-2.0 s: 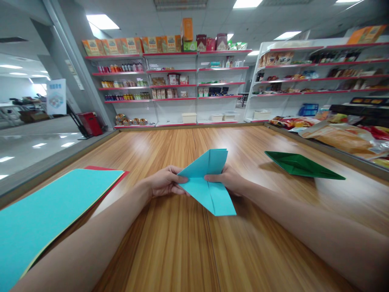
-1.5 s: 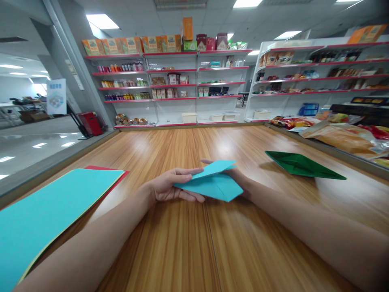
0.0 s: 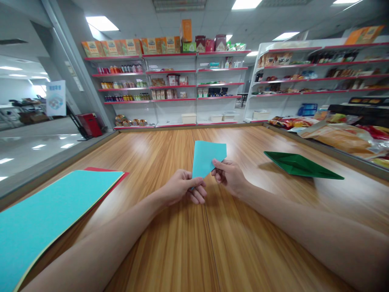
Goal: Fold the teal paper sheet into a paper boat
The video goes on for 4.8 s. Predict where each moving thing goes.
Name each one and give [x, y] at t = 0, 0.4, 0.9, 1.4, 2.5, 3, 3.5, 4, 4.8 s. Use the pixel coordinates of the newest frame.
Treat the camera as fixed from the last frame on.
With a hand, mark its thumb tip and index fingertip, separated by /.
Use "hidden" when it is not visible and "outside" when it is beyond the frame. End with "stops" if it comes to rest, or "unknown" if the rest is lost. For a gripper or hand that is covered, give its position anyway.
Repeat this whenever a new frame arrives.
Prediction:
folded teal paper sheet: [207, 157] [210, 155] [203, 159] [200, 159] [196, 162] [197, 179] [200, 191] [192, 182] [192, 176]
left hand: [206, 179]/[205, 188] [208, 180]/[204, 189] [210, 182]/[200, 167] [202, 172]/[201, 171] [191, 164]/[185, 156] [192, 178]/[192, 166] [199, 183]/[202, 174] [190, 189]/[195, 174] [188, 190]/[196, 174]
right hand: [213, 160]/[215, 171] [215, 158]/[217, 171] [205, 168]/[209, 180] [210, 164]/[213, 173] [207, 167]/[211, 178] [219, 155]/[206, 163] [208, 170]/[207, 173] [204, 186]/[202, 177] [199, 194]/[192, 176]

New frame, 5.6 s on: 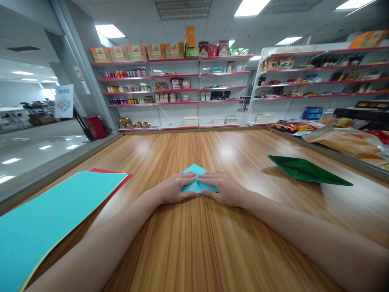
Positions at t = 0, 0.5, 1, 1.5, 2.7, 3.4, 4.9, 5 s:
folded teal paper sheet: [196, 180] [197, 180] [196, 179] [193, 176] [191, 175] [190, 175] [197, 201] [199, 201]
left hand: [197, 196]/[204, 179] [197, 194]/[201, 187] [194, 195]/[195, 190] [182, 183]/[191, 181] [185, 183]/[192, 181] [191, 185]/[200, 184] [196, 185]/[199, 186] [195, 190]/[198, 191]
right hand: [203, 193]/[198, 185] [203, 194]/[198, 186] [203, 190]/[197, 186] [207, 186]/[199, 181] [208, 184]/[199, 183] [204, 191]/[194, 181] [204, 188]/[204, 168] [208, 188]/[204, 166]

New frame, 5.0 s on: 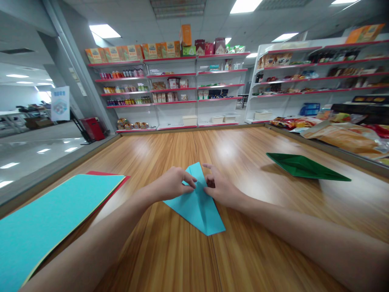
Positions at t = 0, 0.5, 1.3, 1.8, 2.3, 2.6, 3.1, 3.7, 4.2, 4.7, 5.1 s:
folded teal paper sheet: [197, 201] [202, 212] [199, 217] [203, 218] [206, 219] [207, 208] [208, 210] [202, 221] [198, 221] stops
left hand: [192, 191]/[196, 192] [198, 210]/[206, 179] [196, 217]/[184, 198] [183, 218]/[182, 202] [181, 217]/[181, 203] [182, 205]/[181, 195] [188, 210]/[186, 198] [201, 217]/[194, 203] [202, 214]/[196, 202] [200, 217]/[198, 200] [200, 216]/[199, 204]
right hand: [206, 188]/[201, 166] [202, 205]/[196, 169] [210, 211]/[206, 193] [213, 207]/[215, 199] [206, 208]/[211, 201] [208, 199]/[213, 195] [208, 198]/[212, 195] [209, 201]/[210, 198] [208, 197]/[209, 198] [222, 203]/[220, 201] [221, 204]/[218, 204]

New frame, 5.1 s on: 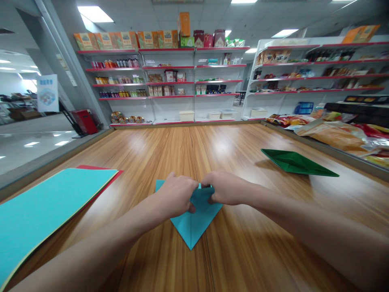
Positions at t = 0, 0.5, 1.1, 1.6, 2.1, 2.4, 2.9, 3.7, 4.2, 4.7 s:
folded teal paper sheet: [193, 213] [192, 213] [199, 211] [200, 212] [196, 213] [195, 212] [196, 213] [209, 210] [203, 210] [206, 203]
left hand: [194, 210]/[194, 199] [194, 211]/[197, 198] [195, 209]/[203, 206] [193, 210]/[201, 210] [192, 212]/[198, 204] [190, 210]/[196, 204] [188, 209]/[196, 205] [192, 210]/[185, 198] [190, 215]/[188, 204] [191, 206]/[194, 197]
right hand: [215, 199]/[212, 199] [218, 209]/[221, 204] [224, 211]/[215, 201] [223, 211]/[215, 203] [223, 203]/[222, 202] [232, 215]/[220, 205] [226, 212]/[220, 205] [213, 220]/[207, 203] [216, 221]/[207, 215] [220, 210]/[211, 203]

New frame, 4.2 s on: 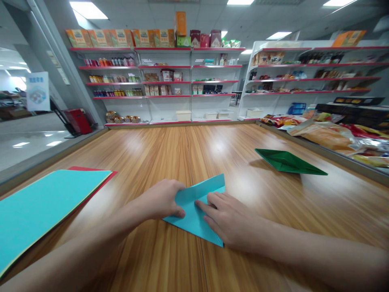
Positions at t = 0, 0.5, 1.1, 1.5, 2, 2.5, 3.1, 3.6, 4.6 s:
folded teal paper sheet: [196, 209] [199, 203] [195, 207] [199, 207] [203, 198] [204, 198] [204, 195] stops
left hand: [183, 215]/[181, 204] [184, 206]/[187, 197] [192, 205]/[203, 200] [190, 218]/[204, 214] [188, 212]/[196, 201] [190, 212]/[197, 206] [193, 209]/[194, 199] [186, 203]/[190, 188] [191, 203]/[200, 188]
right hand: [208, 221]/[200, 214] [213, 210]/[204, 202] [210, 209]/[203, 204] [208, 218]/[203, 204] [211, 211]/[208, 202] [209, 213]/[207, 206] [211, 224]/[204, 204] [217, 221]/[216, 225] [204, 229]/[189, 206]

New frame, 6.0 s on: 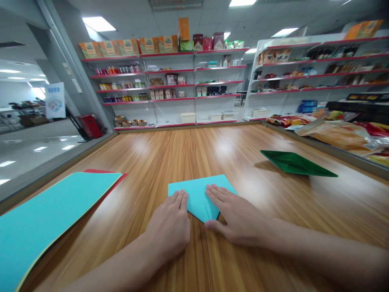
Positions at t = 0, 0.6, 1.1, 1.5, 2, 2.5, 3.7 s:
folded teal paper sheet: [199, 197] [202, 207] [210, 222] [209, 210] [216, 208] [226, 223] [211, 230]
left hand: [184, 217]/[187, 195] [194, 201]/[193, 195] [199, 209]/[202, 213] [187, 196]/[186, 199] [185, 184]/[186, 190] [209, 208]/[207, 225] [205, 210]/[208, 221]
right hand: [208, 227]/[207, 192] [210, 211]/[211, 196] [208, 205]/[214, 215] [213, 196]/[220, 206] [218, 192]/[226, 202] [209, 208]/[215, 215] [208, 208]/[215, 213]

